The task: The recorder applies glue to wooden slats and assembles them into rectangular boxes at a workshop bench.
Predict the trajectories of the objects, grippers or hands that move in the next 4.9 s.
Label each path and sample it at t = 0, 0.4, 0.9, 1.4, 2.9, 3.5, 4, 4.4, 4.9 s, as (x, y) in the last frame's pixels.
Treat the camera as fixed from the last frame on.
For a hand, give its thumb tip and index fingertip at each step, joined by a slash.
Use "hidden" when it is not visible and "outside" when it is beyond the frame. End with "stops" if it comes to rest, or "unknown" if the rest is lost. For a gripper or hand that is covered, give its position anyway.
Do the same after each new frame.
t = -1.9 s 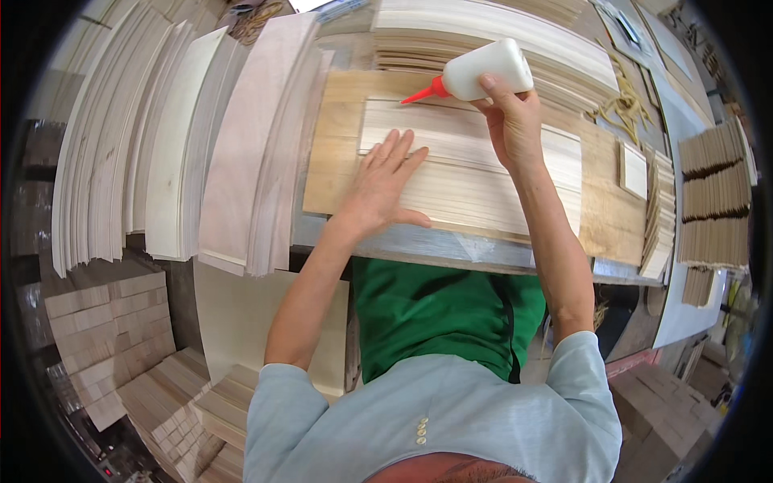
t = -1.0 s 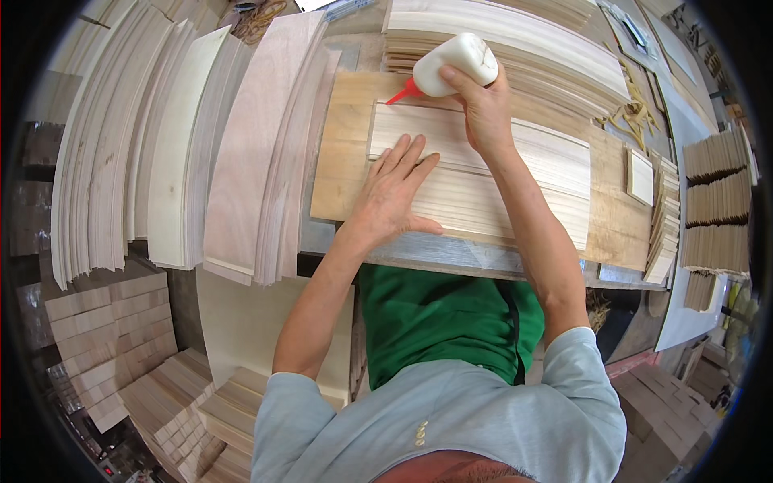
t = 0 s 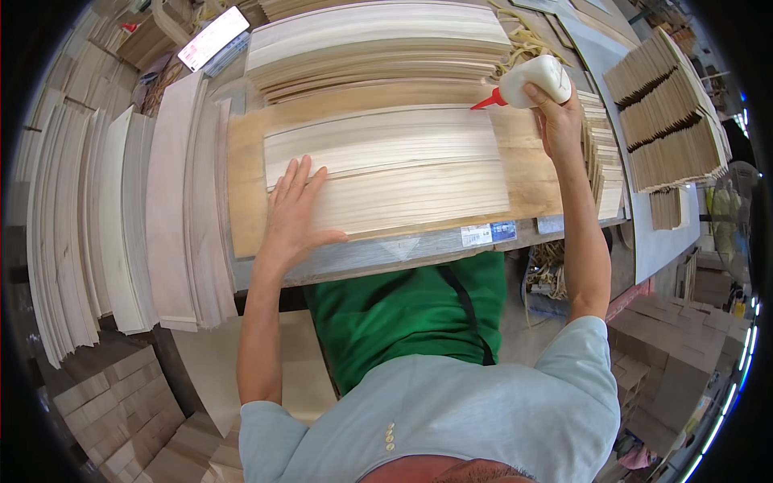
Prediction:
white glue bottle with red nozzle: (531, 82) (529, 104) (310, 139) (350, 131) (554, 123) (554, 131) (564, 163) (569, 186) (576, 213)
left hand: (343, 239)/(323, 171) (309, 225)/(277, 163) (312, 223)/(263, 161) (307, 221)/(266, 160) (367, 232)/(359, 155) unknown
right hand: (528, 85)/(541, 65) (535, 101)/(533, 84) (302, 149)/(318, 114) (343, 147)/(357, 104) (559, 122)/(563, 117) (559, 130)/(564, 124) (570, 163)/(574, 153) (575, 188)/(579, 177) (584, 217)/(585, 201)

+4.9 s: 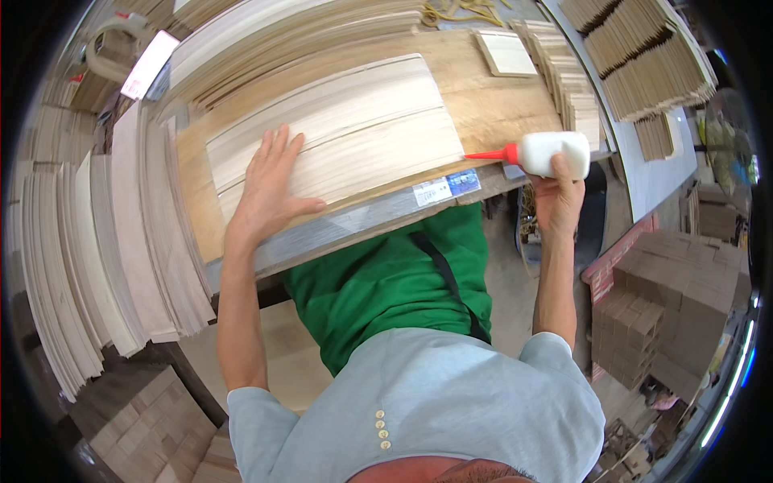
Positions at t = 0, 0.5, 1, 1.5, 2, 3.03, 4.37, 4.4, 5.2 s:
white glue bottle with red nozzle: (550, 155) (236, 113) (199, 179) (197, 146) (188, 114) outside (466, 48) stops
thin pinkish plywood panel: (135, 217) (135, 217) (135, 217) (135, 217) (135, 217) (135, 217) (170, 178) (205, 157) (327, 132)
left hand: (320, 210)/(299, 135) (350, 198)/(320, 133) (351, 194)/(320, 132) (353, 194)/(325, 131) (353, 194)/(323, 129) (346, 203)/(317, 133) (162, 249)/(139, 210) (184, 254)/(163, 209) (228, 185)/(221, 174)
right hand: (559, 157)/(559, 140) (241, 118)/(239, 86) (200, 199)/(188, 169) (198, 161)/(191, 130) (192, 124)/(187, 95) outside (404, 87)/(386, 37) (409, 87)/(388, 35) (445, 97)/(445, 84)

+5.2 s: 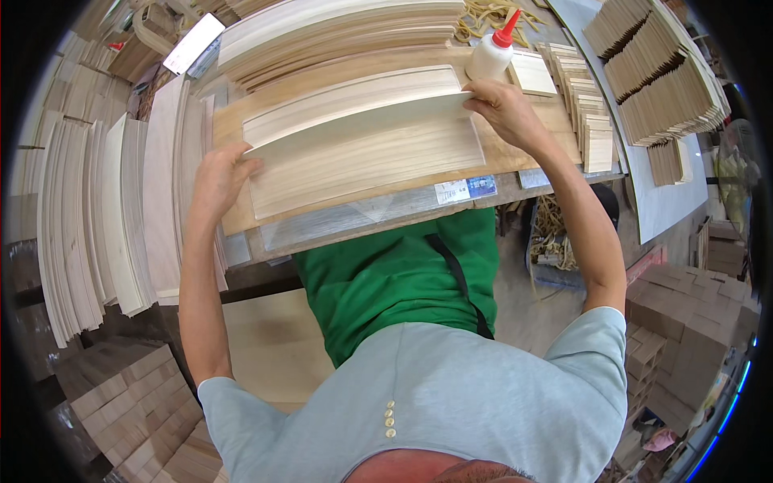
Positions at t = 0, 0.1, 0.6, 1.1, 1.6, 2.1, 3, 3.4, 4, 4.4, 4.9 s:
thin pinkish plywood panel: (358, 124) (358, 123) (371, 122) (363, 137) (381, 131) (371, 125) (369, 123) (360, 126) (352, 126) stops
small square wooden end piece: (598, 145) (598, 145) (598, 145) (603, 149) (607, 158) (505, 130) (499, 130) (480, 125) (480, 125) (480, 125) (498, 130)
small square wooden end piece: hidden hidden hidden hidden hidden (598, 138) (598, 138) (591, 127) (590, 158) (286, 228) (224, 194)
left hand: (257, 163)/(252, 153) (256, 160)/(251, 150) (266, 158)/(262, 142) (332, 144)/(326, 134) (366, 135)/(356, 129) (355, 132)/(341, 125) (350, 133)/(340, 119) (354, 142)/(340, 93) (463, 224)/(458, 165) (305, 219)/(283, 195) (230, 205)/(224, 197)
right hand: (468, 103)/(468, 92) (466, 103)/(466, 91) (477, 106)/(479, 73) (594, 168)/(616, 154) (611, 172)/(619, 160) (514, 146)/(524, 128) (499, 142)/(513, 116) (573, 142)/(605, 124) (580, 169)/(588, 146) (460, 190)/(467, 128) (514, 128)/(513, 105)

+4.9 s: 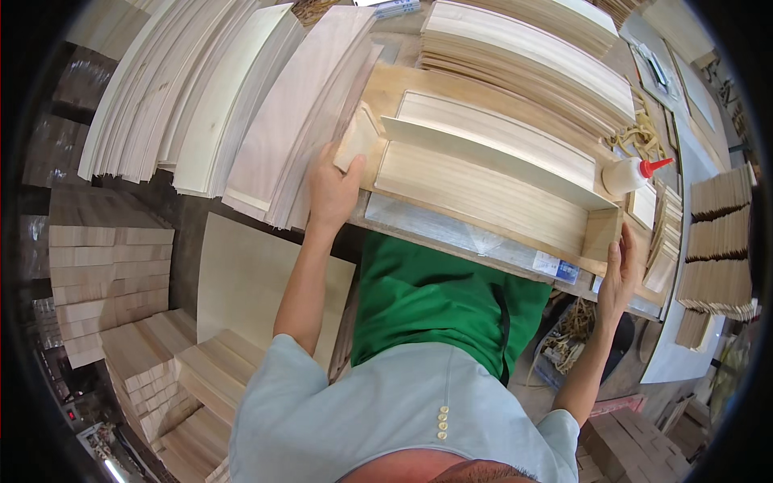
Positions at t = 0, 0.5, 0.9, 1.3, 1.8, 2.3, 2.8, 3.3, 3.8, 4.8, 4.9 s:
long grooved wooden slat: (500, 133) (500, 133) (500, 133) (500, 133) (499, 136) (513, 101) (536, 133) (444, 234) (494, 222) (530, 192) (520, 189)
small square wooden end piece: (359, 142) (368, 145) (373, 146) (377, 150) (377, 150) (377, 150) (377, 150) (377, 150) hidden hidden hidden
left hand: (357, 156)/(352, 144) (372, 161)/(363, 149) (386, 167)/(368, 138) (433, 130)/(435, 86) (473, 144)/(483, 100) (497, 77)/(498, 65) (503, 165)/(508, 133) (415, 324)/(458, 261) (418, 260)/(470, 191) (433, 205)/(484, 143) unknown
right hand: (616, 242)/(623, 223) (613, 240)/(621, 222) (615, 242)/(622, 224) (629, 256)/(627, 242) (613, 252)/(614, 241) (639, 276)/(639, 263) (521, 324)/(514, 220) (544, 318)/(562, 242) (590, 299)/(616, 225) (596, 268)/(623, 198) (595, 272)/(621, 199)

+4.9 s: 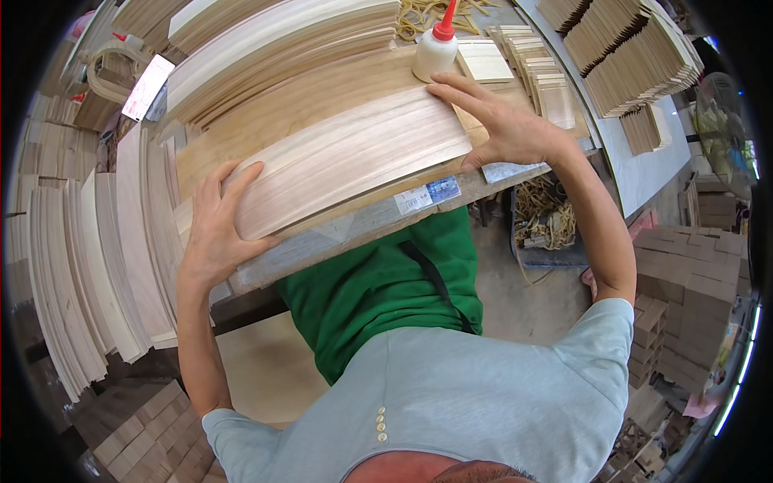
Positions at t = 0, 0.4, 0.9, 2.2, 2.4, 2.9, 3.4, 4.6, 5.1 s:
long grooved wooden slat: (341, 158) (309, 173) (281, 185) (296, 178) (297, 178) (321, 213) (326, 195) hidden hidden
thin pinkish plywood panel: hidden hidden hidden hidden hidden hidden (324, 156) (330, 159) (332, 175)
small square wooden end piece: hidden hidden hidden hidden hidden hidden (455, 100) (459, 101) (460, 117)
right hand: (466, 172)/(433, 83) (467, 166)/(429, 88) (476, 170)/(435, 83) (462, 102)/(450, 113) (459, 101)/(449, 110) (485, 132)/(467, 134) (475, 151)/(447, 69) (448, 67)/(440, 76) (452, 24)/(449, 23)

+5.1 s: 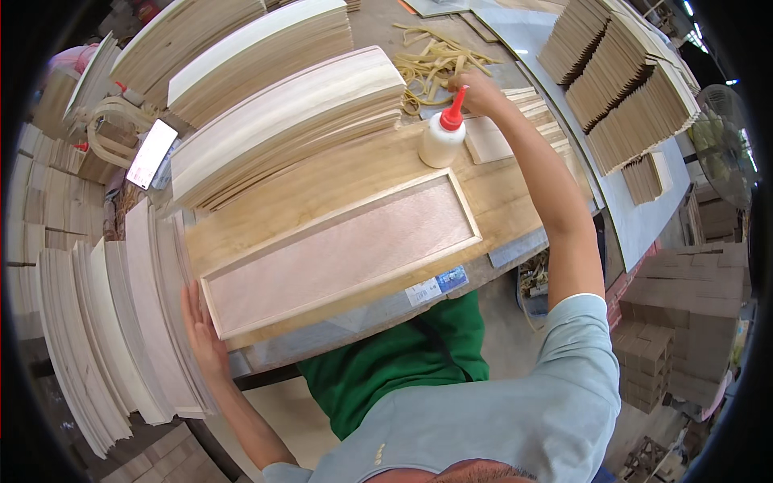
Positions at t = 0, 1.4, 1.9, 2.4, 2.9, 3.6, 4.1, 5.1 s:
long grooved wooden slat: hidden (321, 303) (321, 303) (321, 303) (330, 290) (340, 277) (343, 275) hidden
thin pinkish plywood panel: (341, 255) (308, 267) (308, 267) (308, 267) (308, 267) (314, 251) (318, 248) (342, 291)
small square wooden end piece: (466, 205) hidden hidden hidden hidden hidden hidden (490, 237)
small square wooden end piece: (211, 309) hidden hidden hidden hidden hidden hidden (221, 339)
tan rubber band: hidden (359, 335) (361, 348) (314, 291) (309, 232) (303, 207) (306, 204) (330, 243)
left hand: (195, 328)/(185, 290) (369, 349)/(375, 330) (341, 350)/(340, 348) (204, 338)/(189, 306) (207, 290)/(209, 259) (200, 264)/(209, 262) (209, 277)/(210, 259) (213, 340)/(215, 308)
right hand: (453, 88)/(450, 86) (393, 346)/(386, 339) (385, 340)/(380, 331) (514, 201)/(503, 175) (487, 173)/(471, 152) (461, 144)/(451, 147) (469, 154)/(459, 142) (507, 211)/(476, 207)

